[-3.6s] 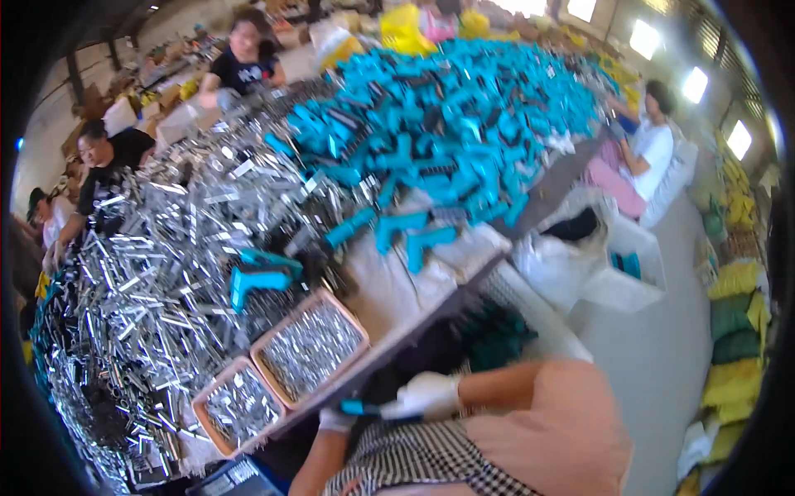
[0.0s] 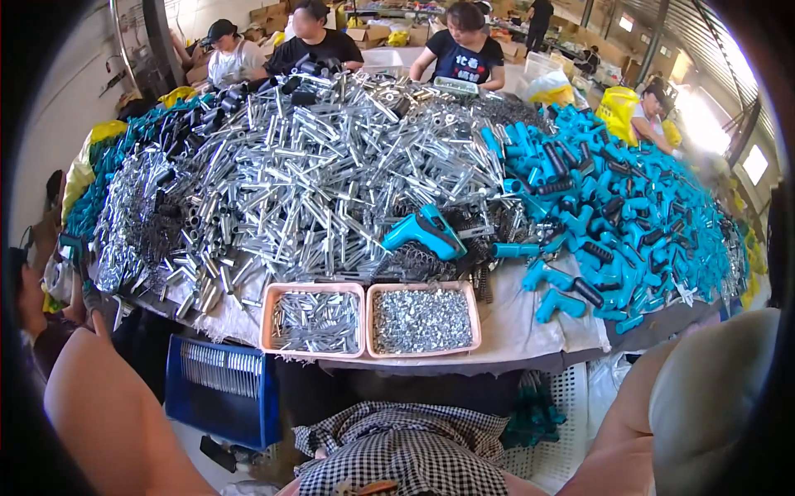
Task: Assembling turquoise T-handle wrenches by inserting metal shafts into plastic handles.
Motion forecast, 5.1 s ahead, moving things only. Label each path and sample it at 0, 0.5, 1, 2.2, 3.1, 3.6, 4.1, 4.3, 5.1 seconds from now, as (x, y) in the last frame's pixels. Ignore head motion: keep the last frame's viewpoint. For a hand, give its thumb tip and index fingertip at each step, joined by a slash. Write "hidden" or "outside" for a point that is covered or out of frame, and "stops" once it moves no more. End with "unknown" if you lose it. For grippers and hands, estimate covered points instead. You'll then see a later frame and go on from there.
slotted metal cylinder: hidden hidden hidden (517, 281) (487, 300) (487, 302) (487, 300) (485, 300) (483, 294)
turquoise plastic handle: hidden hidden hidden hidden (554, 168) (554, 168) (554, 168) (554, 168) (504, 165)
right hand: (708, 300)/(730, 240) (594, 231)/(620, 144) unknown

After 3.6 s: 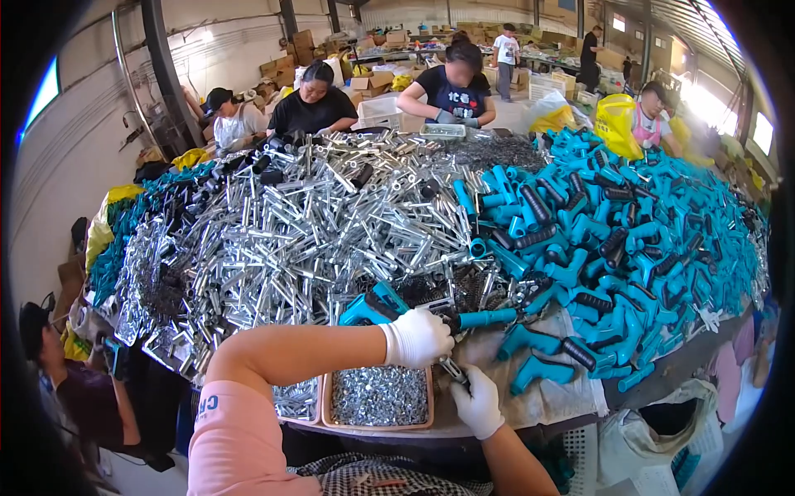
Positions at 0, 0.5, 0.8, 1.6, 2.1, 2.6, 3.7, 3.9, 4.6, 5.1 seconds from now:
slotted metal cylinder: (455, 372) (454, 370) (453, 369) (452, 363) (460, 360) (433, 392) (348, 450) stops
small metal insert: hidden hidden hidden hidden (396, 223) (266, 369) (322, 435) (321, 435) (326, 443) (331, 443)
turquoise plastic handle: (478, 248) (478, 248) (478, 248) (466, 223) (473, 259) stops
left hand: (438, 356)/(434, 350) (493, 274)/(494, 267) (499, 258)/(490, 259) (490, 254)/(485, 250) (407, 249)/(402, 236) (277, 377)/(270, 355) (330, 434)/(332, 441) stops
right hand: (454, 384)/(455, 368) (448, 383)/(451, 371) (453, 383)/(456, 371) (448, 377)/(455, 363) (459, 372)/(463, 358) (425, 401)/(428, 388) (350, 467)/(341, 438) (355, 464)/(347, 442) (349, 467)/(344, 443) (348, 467)/(347, 442)

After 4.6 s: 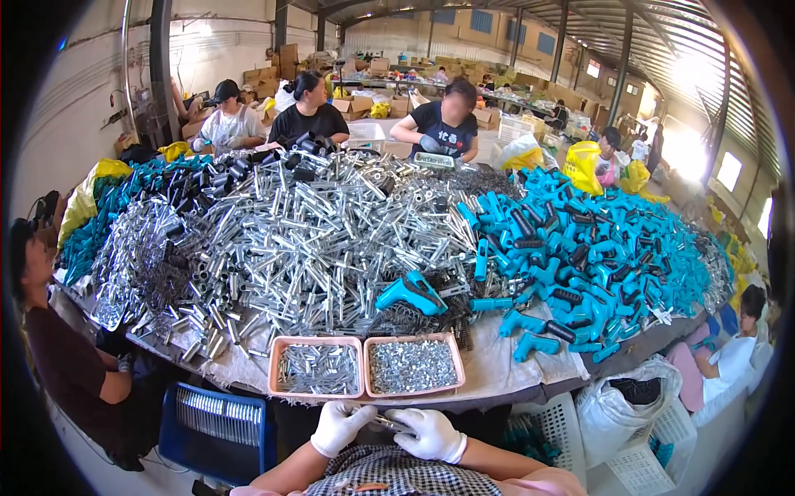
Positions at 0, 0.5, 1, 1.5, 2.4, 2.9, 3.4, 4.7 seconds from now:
slotted metal cylinder: (393, 424) (394, 424) (394, 424) (400, 421) (411, 401) (415, 405) (431, 400) (374, 421)
left hand: (372, 410)/(375, 417) (372, 410)/(375, 415) (374, 411)/(376, 417) (380, 412)/(378, 412) (318, 328)/(299, 335) (318, 334)/(297, 323) (336, 369)/(335, 364) (256, 415)/(247, 414)
right hand: (394, 437)/(388, 413) (392, 437)/(389, 413) (391, 438)/(388, 415) (394, 436)/(395, 410) (409, 412)/(407, 393) (412, 416)/(409, 393) (430, 412)/(427, 394) (385, 432)/(379, 421)

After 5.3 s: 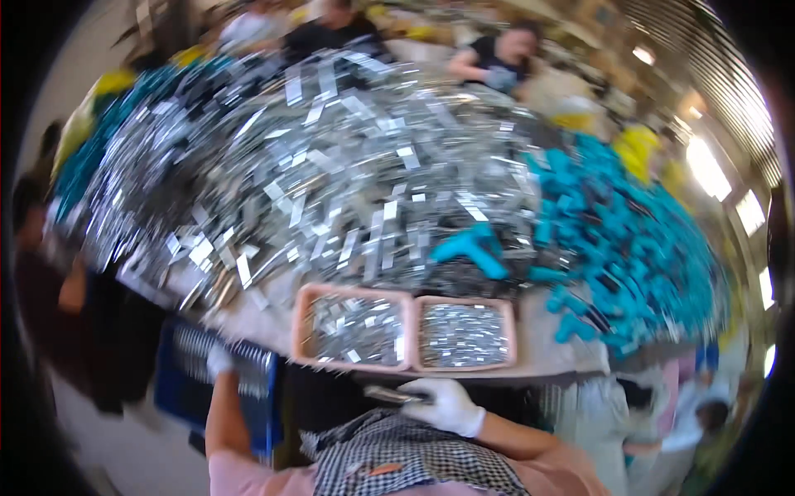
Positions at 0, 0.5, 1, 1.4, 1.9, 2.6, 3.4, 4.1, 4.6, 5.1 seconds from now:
turquoise plastic handle: (547, 274) (547, 274) (547, 274) (547, 274) (547, 274) (547, 274) (547, 274) (545, 301) (438, 400) (444, 412)
slotted metal cylinder: (395, 396) (422, 397) (464, 403) (468, 396) (452, 395) (463, 396) (541, 370) (534, 371) (470, 411) hidden
thin metal shaft: hidden (237, 342) (404, 382) (407, 370) (412, 379) (431, 381) hidden hidden hidden hidden
left hand: (225, 351)/(221, 348) (249, 341)/(246, 346) (385, 363)/(379, 357) (385, 355)/(381, 353) (393, 362)/(402, 369) (418, 371)/(425, 376) (567, 322)/(557, 317) (554, 291)/(553, 271) (433, 392)/(433, 389) (428, 398)/(422, 395)
right hand: (403, 412)/(401, 390) (428, 414)/(430, 390) (466, 415)/(474, 396) (468, 408)/(479, 393) (456, 407)/(466, 392) (470, 409)/(482, 395) (534, 382)/(544, 371) (528, 384)/(534, 372) (453, 423)/(461, 393) (436, 430)/(437, 410)

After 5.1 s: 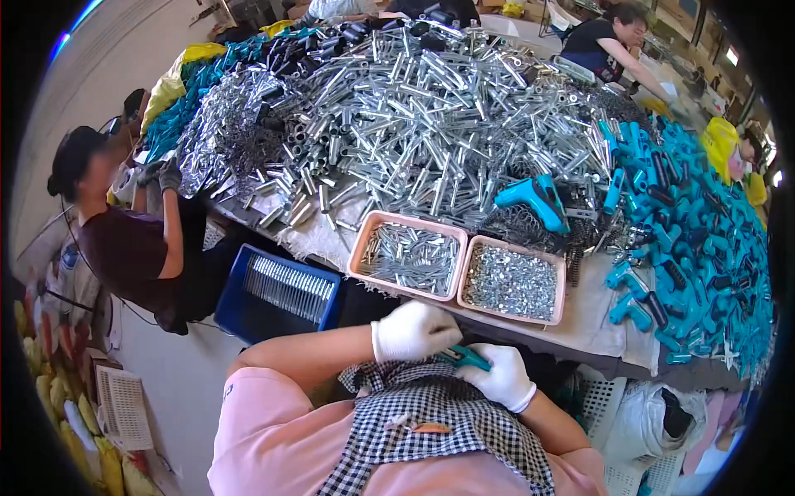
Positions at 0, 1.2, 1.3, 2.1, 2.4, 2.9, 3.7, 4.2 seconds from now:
turquoise plastic handle: (467, 357) (491, 335) (490, 337) (472, 349) (468, 346) (507, 338) (514, 327) (511, 349)
left hand: (453, 337)/(450, 336) (472, 331)/(471, 327) (471, 335)/(470, 330) (454, 355)/(452, 337) (458, 359)/(458, 328) (497, 303)/(498, 288) (500, 292)/(505, 285) (486, 346)/(499, 330)
right hand: (455, 374)/(462, 356) (476, 349)/(488, 324) (476, 349)/(488, 324) (460, 362)/(472, 344) (473, 367)/(485, 345) (513, 371)/(522, 339) (520, 357)/(529, 330) (505, 363)/(513, 330)

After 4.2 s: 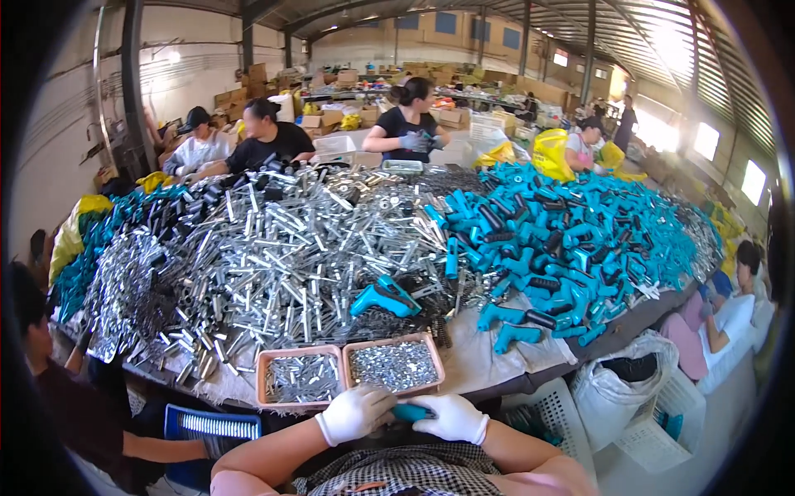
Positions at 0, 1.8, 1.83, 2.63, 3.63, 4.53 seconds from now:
turquoise plastic handle: (411, 412) (401, 421) (401, 421) (416, 400) (411, 332) (396, 343)
left hand: (390, 419)/(393, 403) (386, 430)/(390, 403) (387, 432)/(394, 403) (404, 409)/(400, 394) (276, 283)/(262, 269) (292, 276)/(291, 241)
right hand: (412, 424)/(402, 398) (412, 435)/(391, 407) (412, 436)/(391, 407) (421, 420)/(404, 378) (430, 343)/(417, 344) (422, 353)/(401, 362)

